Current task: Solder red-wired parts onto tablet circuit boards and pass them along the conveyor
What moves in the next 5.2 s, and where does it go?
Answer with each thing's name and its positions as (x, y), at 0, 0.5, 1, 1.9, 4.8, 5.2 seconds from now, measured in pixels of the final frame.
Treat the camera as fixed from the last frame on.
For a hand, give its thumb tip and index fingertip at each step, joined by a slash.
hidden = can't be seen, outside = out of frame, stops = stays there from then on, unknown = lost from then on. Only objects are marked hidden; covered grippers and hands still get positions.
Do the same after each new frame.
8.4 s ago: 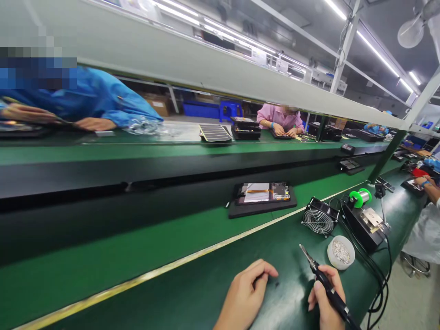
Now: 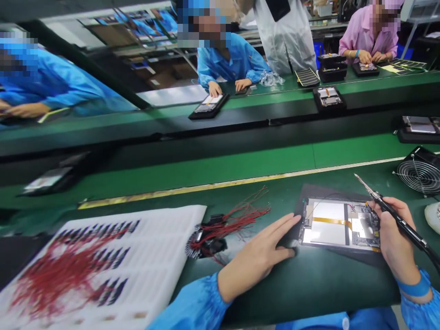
black soldering iron: (392, 214) (396, 243) (391, 256) hidden hidden (414, 223)
small black part with red wires: hidden hidden hidden hidden (208, 222) (301, 211)
left hand: (279, 248)/(294, 256) (352, 238)/(354, 241) (356, 241)/(360, 243) (344, 237)/(345, 245) (213, 219)/(215, 218) (291, 211)/(296, 212)
right hand: (382, 211)/(383, 201) (378, 233)/(381, 223) (368, 242)/(372, 230) unknown

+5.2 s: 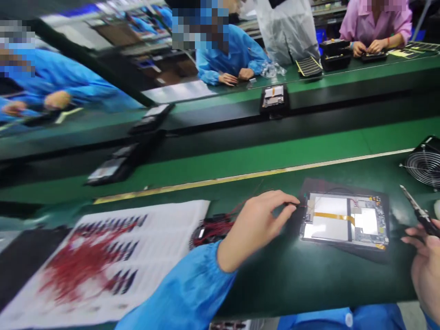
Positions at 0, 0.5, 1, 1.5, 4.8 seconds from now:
black soldering iron: (423, 218) (430, 227) (387, 235) (391, 238) hidden
left hand: (291, 206)/(296, 207) (341, 210)/(345, 202) (354, 220)/(351, 221) (350, 226)/(355, 229) (344, 222)/(344, 233)
right hand: (426, 232)/(436, 223) (428, 233)/(432, 223) (364, 233)/(374, 216) (367, 224)/(376, 210) unknown

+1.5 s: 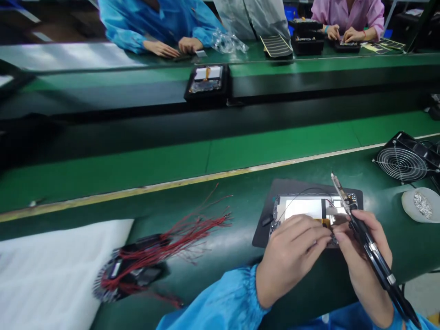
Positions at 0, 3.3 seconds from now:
left hand: (326, 235)/(332, 237) (320, 228)/(320, 241)

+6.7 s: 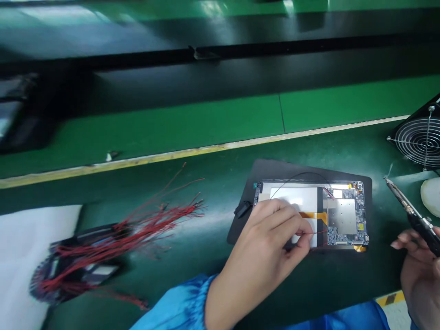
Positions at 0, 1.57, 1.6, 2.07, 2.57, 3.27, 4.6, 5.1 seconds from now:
black soldering iron: (419, 223) hidden hidden hidden (427, 202) (412, 237) (358, 271) (390, 280)
open tablet on black foam pad: hidden outside outside (61, 91) (311, 207) (304, 214) stops
small black part with red wires: (242, 209) hidden hidden hidden hidden (305, 85) stops
left hand: (306, 225)/(309, 238) outside outside outside (262, 194)/(275, 180) (306, 258)/(312, 252) (313, 247)/(318, 250) (302, 237)/(303, 250)

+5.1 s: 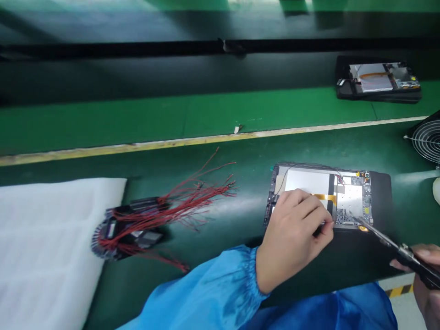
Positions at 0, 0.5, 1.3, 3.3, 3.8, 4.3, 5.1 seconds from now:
black soldering iron: (406, 255) (402, 256) (397, 257) hidden hidden (416, 205) (417, 241)
small black part with red wires: hidden hidden hidden hidden (127, 203) (270, 190) hidden
left hand: (327, 216)/(327, 227) (329, 216)/(329, 228) (327, 216)/(327, 229) (199, 191)/(215, 182) (125, 201)/(134, 199) (264, 190)/(276, 186) (333, 227)/(334, 227)

